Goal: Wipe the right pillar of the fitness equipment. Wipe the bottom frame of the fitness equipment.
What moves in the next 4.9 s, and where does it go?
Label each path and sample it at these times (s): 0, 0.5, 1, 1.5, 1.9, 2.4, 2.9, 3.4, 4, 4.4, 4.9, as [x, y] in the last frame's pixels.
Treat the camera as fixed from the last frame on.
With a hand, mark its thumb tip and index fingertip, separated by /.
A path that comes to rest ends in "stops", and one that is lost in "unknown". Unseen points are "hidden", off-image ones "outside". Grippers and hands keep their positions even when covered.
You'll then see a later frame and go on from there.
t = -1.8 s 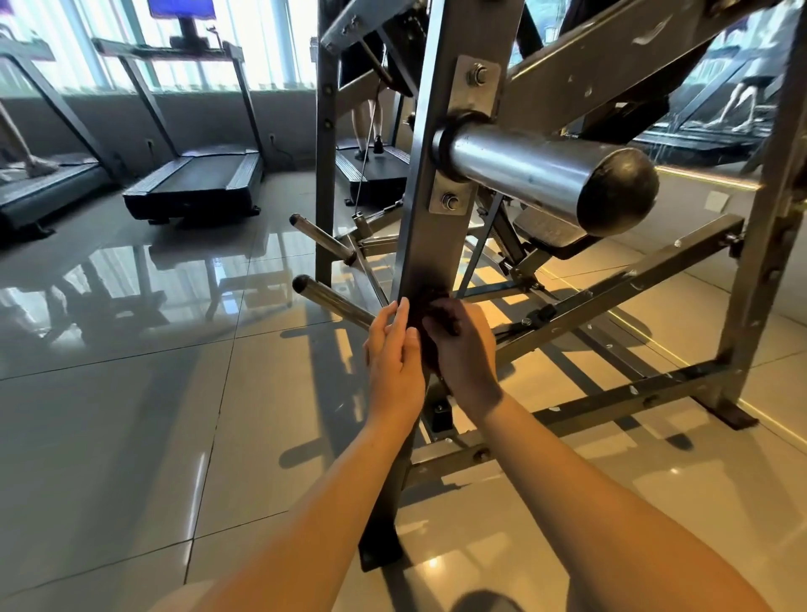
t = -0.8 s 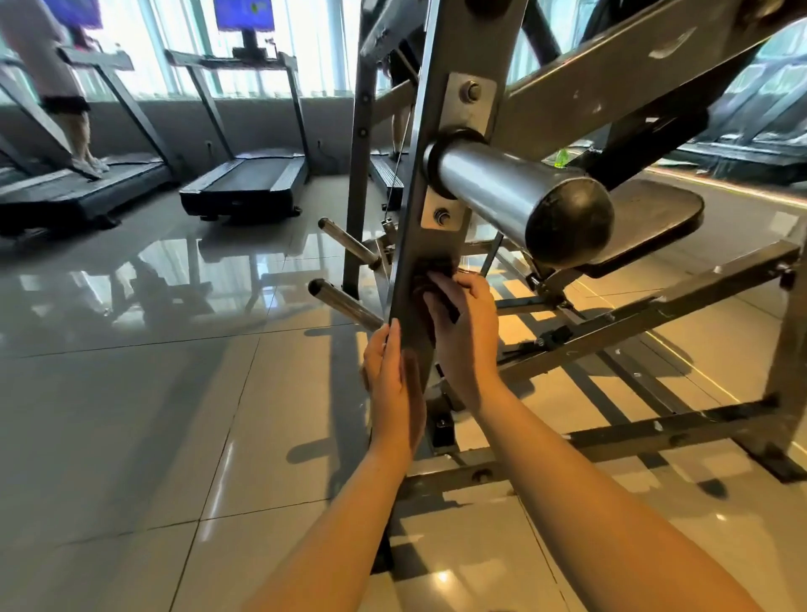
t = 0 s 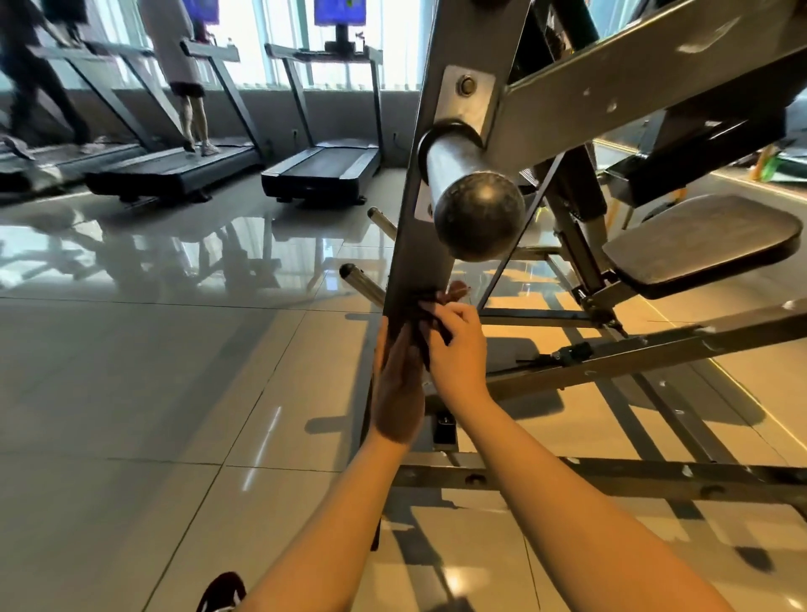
brown cleaning cloth: [436, 310] [457, 426] [467, 474] [428, 497] [444, 488] [444, 490] [447, 490] [414, 487] [422, 477] [423, 461] [426, 449]
left hand: [416, 336]/[413, 312] [454, 428]/[445, 403] [477, 487]/[462, 465] [433, 499]/[417, 486] [443, 480]/[435, 479] [442, 488]/[422, 477] [441, 483]/[431, 480] [412, 485]/[394, 473] [436, 479]/[416, 459] [438, 471]/[427, 452] [441, 451]/[441, 445]
right hand: [432, 322]/[425, 301] [481, 419]/[467, 400] [490, 461]/[470, 453] [469, 473]/[457, 468] [463, 468]/[454, 457] [463, 471]/[453, 462] [464, 473]/[455, 463] [461, 478]/[454, 464] [464, 473]/[455, 459] [475, 463]/[465, 457] [481, 457]/[473, 443]

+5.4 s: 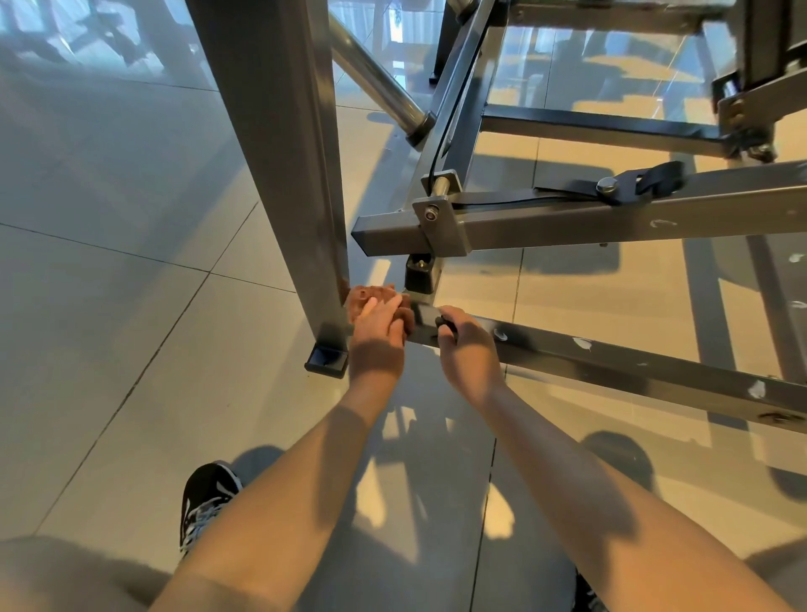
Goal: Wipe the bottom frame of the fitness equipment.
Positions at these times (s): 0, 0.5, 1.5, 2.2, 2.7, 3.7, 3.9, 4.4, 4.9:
brown cleaning cloth: [376, 304] [378, 303] [366, 310] [490, 346] [483, 324] [475, 338] [512, 337] [489, 343] [484, 358]
left hand: [395, 316]/[401, 302] [397, 309]/[406, 299] [373, 326]/[370, 302] [490, 324]/[501, 318] [458, 340]/[468, 342] [441, 325]/[458, 326] [442, 327]/[458, 315] [424, 333]/[444, 316] [438, 349]/[453, 328]
right hand: [445, 325]/[442, 311] [445, 326]/[443, 311] [445, 332]/[440, 316] [493, 335]/[483, 313] [485, 344]/[488, 324] [480, 334]/[484, 319] [511, 334]/[522, 323] [480, 348]/[494, 327] [473, 358]/[478, 354]

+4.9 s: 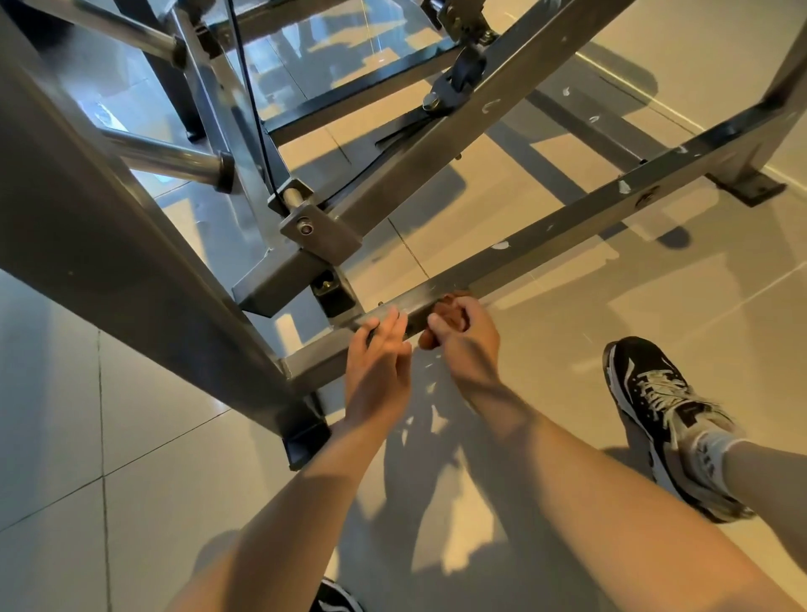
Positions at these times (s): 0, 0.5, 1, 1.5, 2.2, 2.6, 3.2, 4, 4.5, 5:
brown cleaning cloth: [444, 317] [433, 327] [429, 323] [424, 325] [445, 328] [412, 336] [414, 339] [434, 325] [445, 316] [446, 326]
left hand: [402, 341]/[399, 314] [415, 346]/[407, 315] [411, 336]/[402, 310] [409, 342]/[399, 312] [401, 340]/[398, 319] [396, 343]/[394, 319] [396, 343]/[392, 321] [395, 328]/[394, 310] [397, 331]/[389, 308] [410, 324]/[418, 311]
right hand: [435, 324]/[436, 317] [423, 335]/[417, 329] [417, 334]/[413, 324] [417, 334]/[415, 324] [458, 306]/[455, 297] [414, 325]/[409, 317] [419, 338]/[415, 330] [448, 287]/[446, 279] [437, 284]/[431, 270] [442, 297]/[426, 294]

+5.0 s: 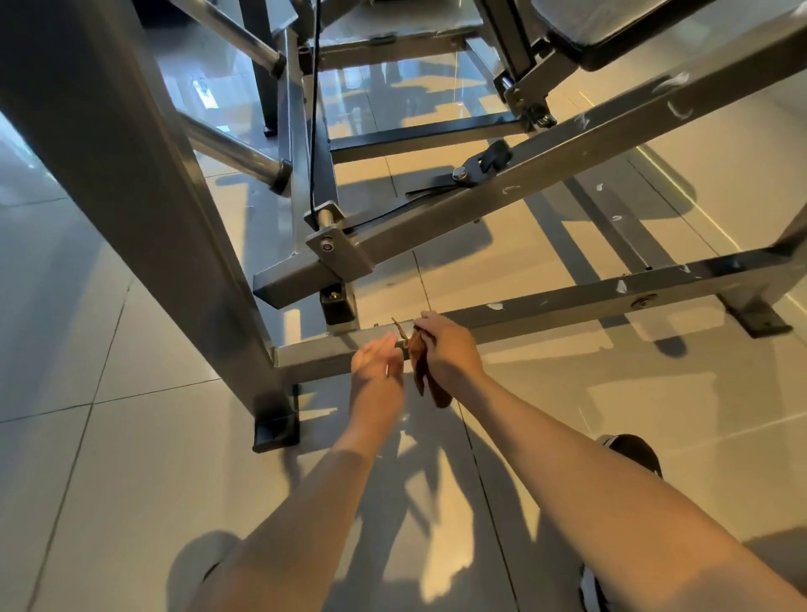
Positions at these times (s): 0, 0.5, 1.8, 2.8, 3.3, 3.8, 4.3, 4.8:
brown cleaning cloth: [425, 362] [469, 388] [543, 301] [503, 303] [508, 324] [454, 314] [502, 304] [513, 299]
left hand: [394, 351]/[405, 342] [462, 384]/[454, 371] [476, 327]/[464, 313] [478, 323]/[472, 310] [499, 320]/[504, 308] [450, 307]/[446, 294] [500, 308]/[499, 294] [509, 312]/[506, 294]
right hand: [429, 336]/[417, 329] [478, 352]/[465, 340] [524, 297]/[514, 288] [494, 321]/[483, 306] [522, 320]/[508, 301] [520, 307]/[506, 297] [530, 310]/[514, 300] [544, 313]/[525, 301]

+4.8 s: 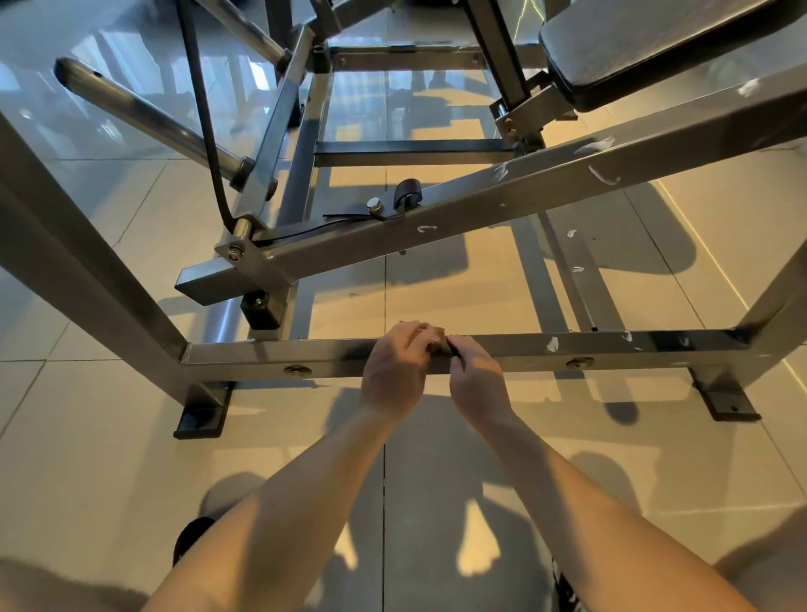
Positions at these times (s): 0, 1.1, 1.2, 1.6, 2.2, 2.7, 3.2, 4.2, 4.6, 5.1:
brown cleaning cloth: [431, 338] [437, 351] [429, 347] [499, 370] [550, 394] [545, 385] [536, 380] [537, 369] [498, 360] [516, 330]
left hand: [423, 351]/[426, 331] [434, 349]/[435, 329] [421, 336]/[422, 326] [485, 348]/[485, 352] [550, 396]/[542, 375] [519, 347]/[510, 344] [493, 357]/[510, 352] [515, 356]/[527, 373] [467, 347]/[473, 359] [438, 360]/[436, 339]
right hand: [457, 358]/[444, 342] [488, 369]/[486, 345] [484, 367]/[482, 345] [503, 362]/[508, 334] [572, 371]/[567, 369] [570, 364]/[556, 361] [560, 385]/[558, 352] [560, 356]/[548, 337] [516, 351]/[514, 328] [515, 343]/[512, 326]

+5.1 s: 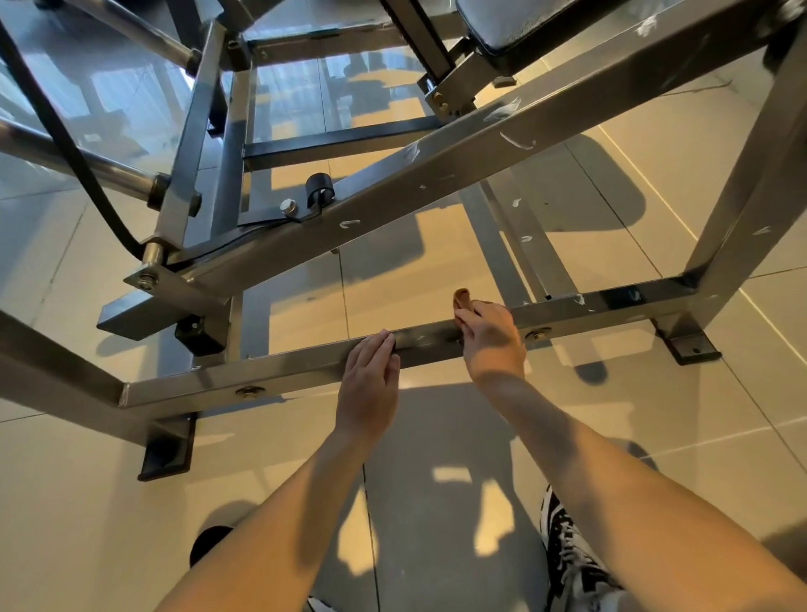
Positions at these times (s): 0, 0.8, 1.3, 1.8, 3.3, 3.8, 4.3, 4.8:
brown cleaning cloth: [468, 312] [453, 343] [435, 368] [392, 389] hidden [438, 333] [483, 322] [484, 327]
left hand: [391, 357]/[388, 335] [374, 379]/[371, 354] [352, 392]/[353, 364] [341, 384]/[344, 359] [292, 390]/[299, 366] [367, 354]/[374, 338] [459, 329]/[463, 338] [452, 338]/[460, 322]
right hand: [469, 325]/[464, 309] [454, 346]/[447, 323] [439, 350]/[431, 337] [413, 373]/[410, 365] unknown

